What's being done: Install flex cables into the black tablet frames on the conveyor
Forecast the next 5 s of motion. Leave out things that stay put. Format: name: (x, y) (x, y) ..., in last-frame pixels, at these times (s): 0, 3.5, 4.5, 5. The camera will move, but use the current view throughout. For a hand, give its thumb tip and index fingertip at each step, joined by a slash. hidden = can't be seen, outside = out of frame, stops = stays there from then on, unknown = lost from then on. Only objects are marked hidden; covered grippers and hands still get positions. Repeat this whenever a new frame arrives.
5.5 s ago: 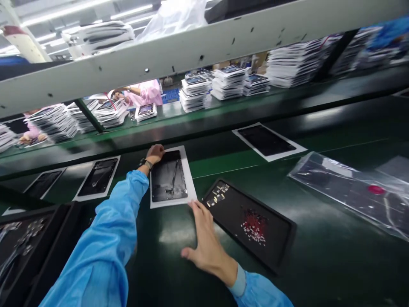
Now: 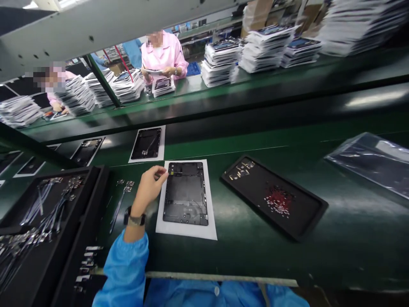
flex cable with small connector board: (119, 205) (100, 210) (184, 195) (194, 189)
left hand: (167, 173)/(167, 174) (99, 196)/(90, 192) (182, 197)/(179, 194) (188, 206)/(187, 203)

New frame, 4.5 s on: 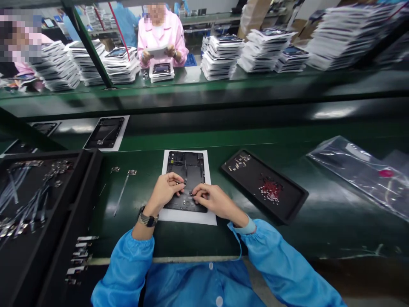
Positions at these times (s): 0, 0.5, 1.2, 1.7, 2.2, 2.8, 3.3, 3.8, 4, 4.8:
black tablet frame on white sheet: (186, 180) (186, 180) (186, 180) (186, 180) (186, 180) (186, 180) (186, 180) (179, 186) (174, 190) (166, 131)
flex cable with small connector board: (186, 183) (195, 180) (198, 182) (197, 182) (196, 184) (196, 185) (176, 184) (169, 132) stops
left hand: (187, 185)/(182, 182) (191, 194)/(190, 191) (194, 196)/(192, 194) (194, 196)/(192, 194) (196, 198)/(193, 196) (195, 198)/(193, 196) (184, 176)/(185, 175) (185, 154)/(184, 152) (188, 153)/(185, 152) (185, 102)/(184, 103)
right hand: (195, 197)/(193, 197) (199, 196)/(197, 199) (199, 197)/(197, 200) (196, 195)/(195, 199) (196, 197)/(196, 200) (197, 198)/(197, 201) (207, 180)/(202, 181) (210, 177)/(206, 180) (210, 178)/(205, 181) (232, 173)/(233, 171)

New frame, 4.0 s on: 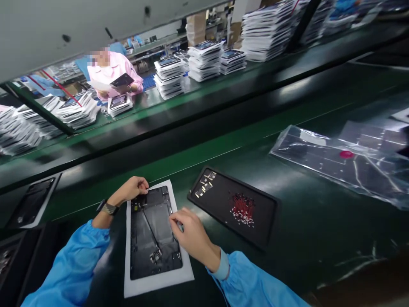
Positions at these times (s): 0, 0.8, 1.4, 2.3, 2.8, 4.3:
black tablet frame on white sheet: (153, 232) (142, 158) outside stops
large black tray of flex cables: (10, 264) (10, 264) (10, 264) outside outside outside
left hand: (150, 192)/(147, 191) (141, 135)/(139, 137) outside outside unknown
right hand: (172, 219)/(168, 225) (198, 201)/(199, 199) (169, 230)/(173, 219) outside outside outside

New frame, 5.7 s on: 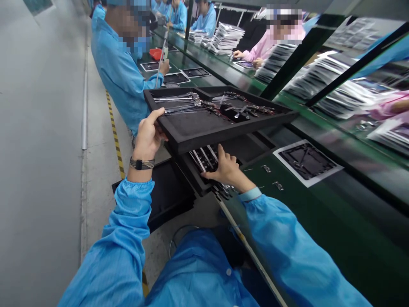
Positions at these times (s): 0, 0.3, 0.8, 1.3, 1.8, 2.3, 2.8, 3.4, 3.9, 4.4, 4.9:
flex cable with small connector board: (267, 186) (267, 186) (267, 186) (267, 186) (267, 186) (267, 186) (267, 186) (280, 181) (277, 167) stops
large black tray of flex cables: hidden (210, 114) (220, 134) (233, 115) (226, 124) (242, 101) (233, 121) (224, 141) stops
panel of flex cable circuit boards: (208, 159) (208, 159) (221, 171) (216, 161) (215, 165) (250, 172) (305, 268) (316, 293) (337, 292) (348, 276) (318, 263)
right hand: (203, 172)/(220, 142) (203, 172)/(219, 143) (206, 174)/(216, 155) (207, 172)/(219, 150) (207, 172)/(218, 151) (253, 194)/(278, 162) (317, 299)/(350, 275) outside/(352, 298) outside/(352, 295) outside/(388, 291) (356, 274)/(358, 280)

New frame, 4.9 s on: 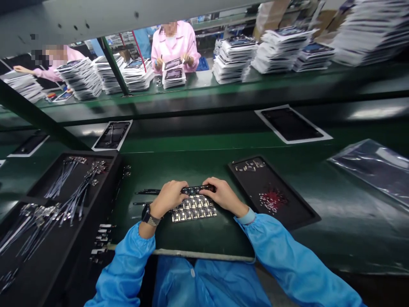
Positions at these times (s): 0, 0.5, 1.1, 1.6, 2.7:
panel of flex cable circuit boards: (189, 205) (187, 204) (183, 199) stops
left hand: (187, 195)/(187, 191) (179, 194)/(179, 194) (180, 183)/(180, 185) (182, 182)/(181, 187) (166, 184)/(163, 190)
right hand: (199, 189)/(203, 190) (197, 191)/(202, 192) (189, 180)/(192, 184) (191, 179)/(193, 185) (190, 179)/(190, 183)

